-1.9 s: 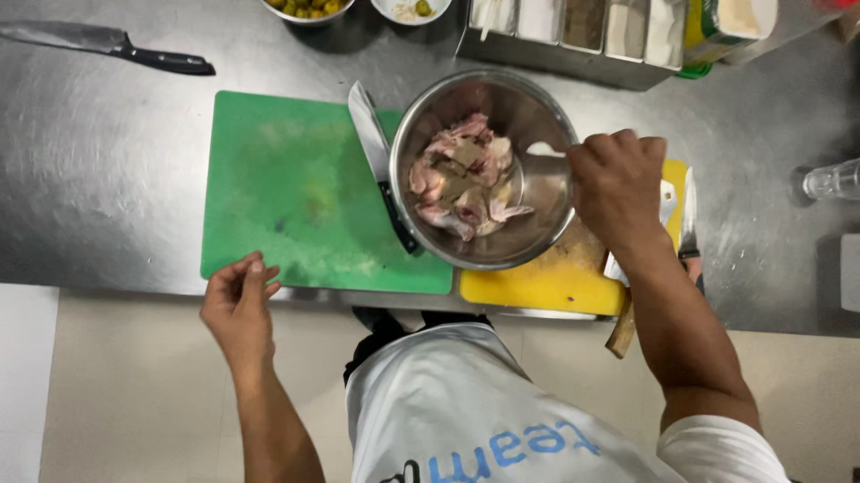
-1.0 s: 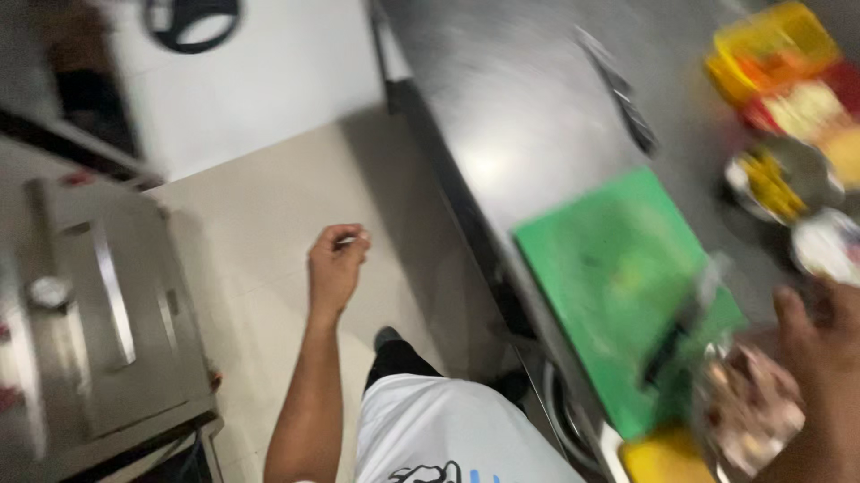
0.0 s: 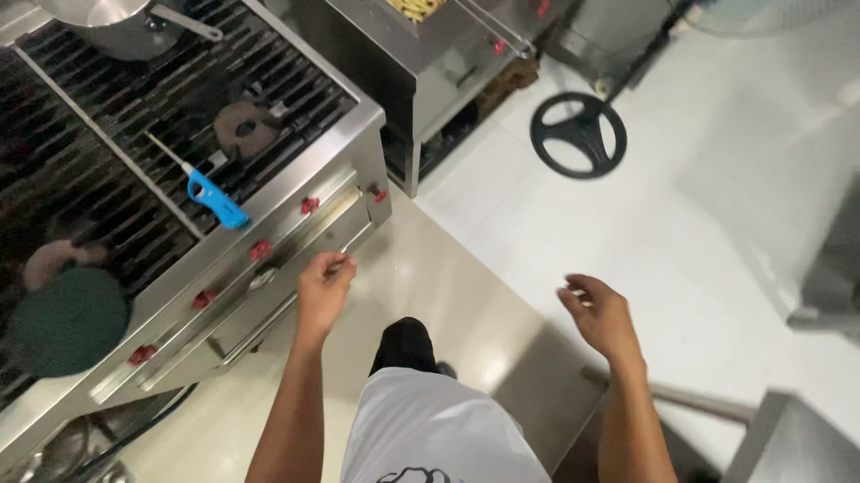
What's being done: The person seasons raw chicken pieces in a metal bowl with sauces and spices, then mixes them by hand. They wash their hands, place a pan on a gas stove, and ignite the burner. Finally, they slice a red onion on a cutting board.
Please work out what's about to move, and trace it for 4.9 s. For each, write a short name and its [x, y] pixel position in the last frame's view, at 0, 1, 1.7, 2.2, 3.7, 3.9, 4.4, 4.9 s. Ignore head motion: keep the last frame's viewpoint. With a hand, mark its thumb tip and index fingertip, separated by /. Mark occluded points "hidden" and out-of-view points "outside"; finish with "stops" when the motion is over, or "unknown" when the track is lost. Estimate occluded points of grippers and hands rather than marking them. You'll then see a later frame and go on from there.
wire fryer basket with fries: [419, 7] outside outside outside outside outside hidden hidden
left hand: [353, 260]/[349, 257] [445, 40]/[442, 48] [478, 78]/[475, 87] [478, 90]/[475, 102] [471, 141]/[467, 156] [474, 166]/[473, 180] [481, 316]/[470, 337] outside
right hand: [564, 292]/[572, 280] outside outside outside [492, 34]/[489, 49] [491, 40]/[494, 55] [472, 168]/[484, 168] outside

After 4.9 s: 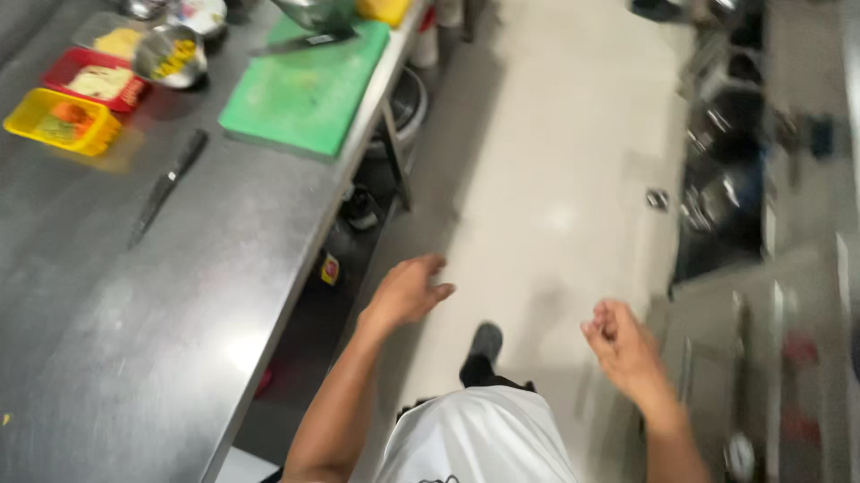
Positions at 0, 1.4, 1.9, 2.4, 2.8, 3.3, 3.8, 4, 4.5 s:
large steel bowl of chicken: [317, 11] outside outside outside outside outside outside stops
left hand: [451, 291]/[441, 266] outside outside outside outside outside outside/[286, 2] stops
right hand: [585, 326]/[596, 314] outside outside outside outside outside outside outside outside

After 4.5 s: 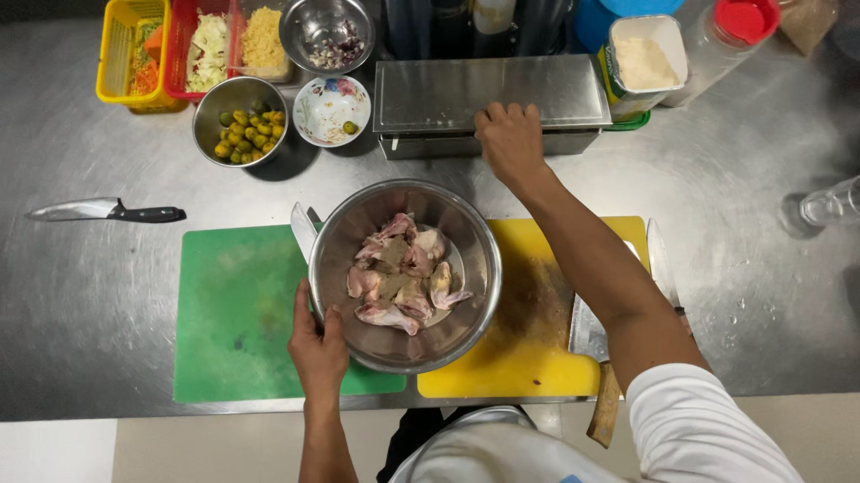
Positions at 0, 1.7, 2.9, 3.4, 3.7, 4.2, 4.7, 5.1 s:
large steel bowl of chicken: [404, 275] [393, 276] [380, 293] [383, 292] [389, 283] [399, 282] [409, 282] [412, 281]
squeeze bottle of reddish-brown sauce: [540, 24] [566, 148] [464, 347] [486, 309] [496, 342] [532, 283] outside [547, 5]
left hand: [333, 312]/[303, 282] [326, 310]/[296, 280] [322, 311]/[298, 283] [323, 315]/[296, 284] [326, 313]/[300, 281] [327, 313]/[299, 282] [333, 311]/[306, 285] [333, 310]/[323, 299]
right hand: [480, 134]/[482, 125] [565, 200]/[551, 126] [447, 318]/[418, 275] [457, 301]/[431, 253] [471, 342]/[445, 290] [528, 292]/[539, 208] outside [541, 6]/outside

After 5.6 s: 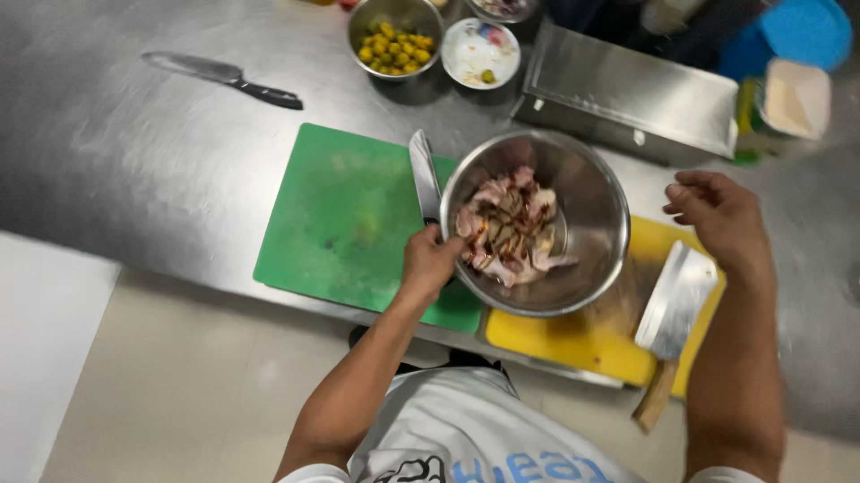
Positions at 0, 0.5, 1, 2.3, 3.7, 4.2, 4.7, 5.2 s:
large steel bowl of chicken: [533, 223] [331, 176] [322, 199] [333, 188] [317, 196] stops
squeeze bottle full of black sauce: hidden hidden hidden hidden [465, 225] [443, 209] [422, 205] [395, 215]
left hand: [458, 241]/[457, 237] [254, 218]/[256, 218] [256, 223]/[231, 201] [253, 204]/[234, 187] [251, 211]/[223, 179] stops
right hand: [673, 191]/[679, 180] [589, 330]/[607, 317] [587, 115]/[596, 104] unknown

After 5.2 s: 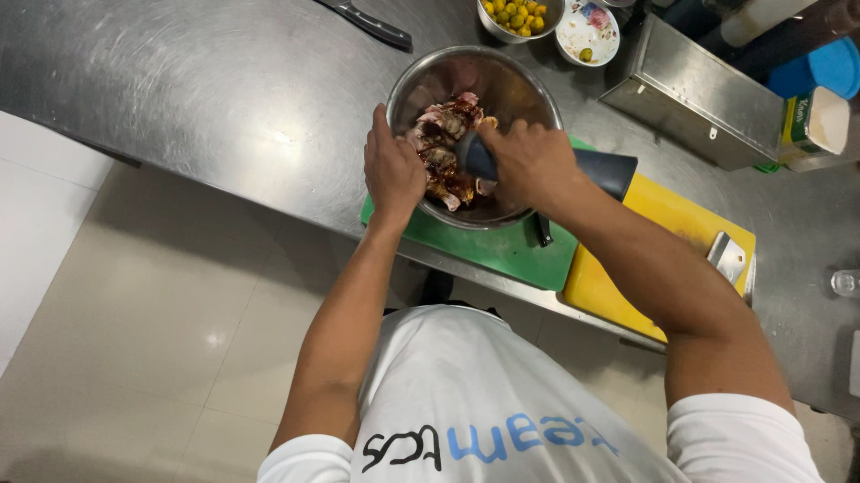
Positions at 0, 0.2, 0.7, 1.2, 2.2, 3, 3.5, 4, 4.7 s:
large steel bowl of chicken: [474, 137] [473, 138] [474, 137] [477, 138] [469, 143] [453, 158] [453, 158] [457, 154] [472, 141]
squeeze bottle full of black sauce: [548, 165] [573, 141] [640, 179] [623, 210] [759, 26] outside outside stops
translucent squeeze bottle half full of dark sauce: hidden hidden hidden hidden hidden hidden outside [759, 1] [670, 156]
right hand: [499, 189]/[486, 120] [518, 173]/[517, 107] [584, 193]/[573, 138] [576, 223]/[578, 150] [772, 12]/outside outside outside [740, 2]/outside [685, 137]/[731, 116]

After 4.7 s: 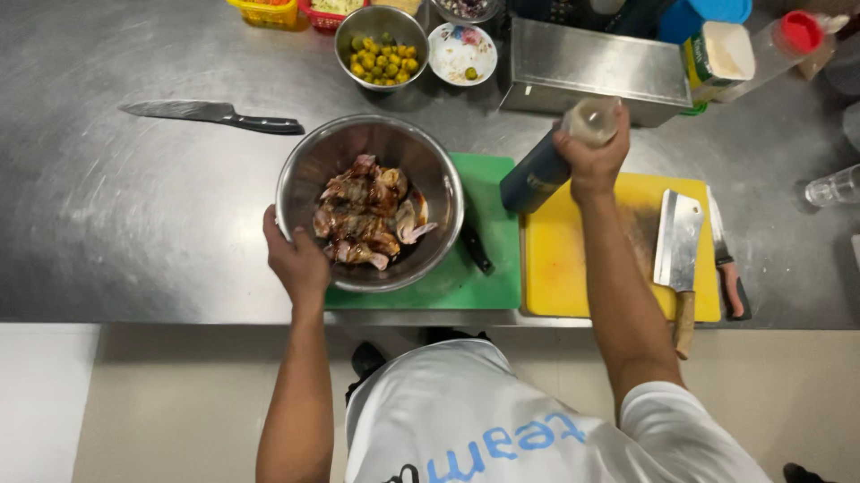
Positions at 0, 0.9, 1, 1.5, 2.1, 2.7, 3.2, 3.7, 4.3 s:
translucent squeeze bottle half full of dark sauce: [559, 156] [516, 222] [522, 228] [511, 185] [480, 195] [475, 210] [500, 223] [582, 123] outside
left hand: [296, 230]/[272, 205] [295, 228]/[266, 206] [295, 228]/[266, 206] [294, 228]/[266, 206] [294, 228]/[266, 206] [292, 231]/[267, 208] [294, 232]/[269, 209] [297, 226]/[281, 203] [295, 230]/[284, 219]
right hand: [563, 135]/[599, 102] [493, 252]/[474, 194] [495, 254]/[471, 202] [480, 199]/[452, 161] [446, 205]/[421, 166] [444, 221]/[418, 183] [480, 251]/[474, 178] [567, 133]/[584, 87] outside

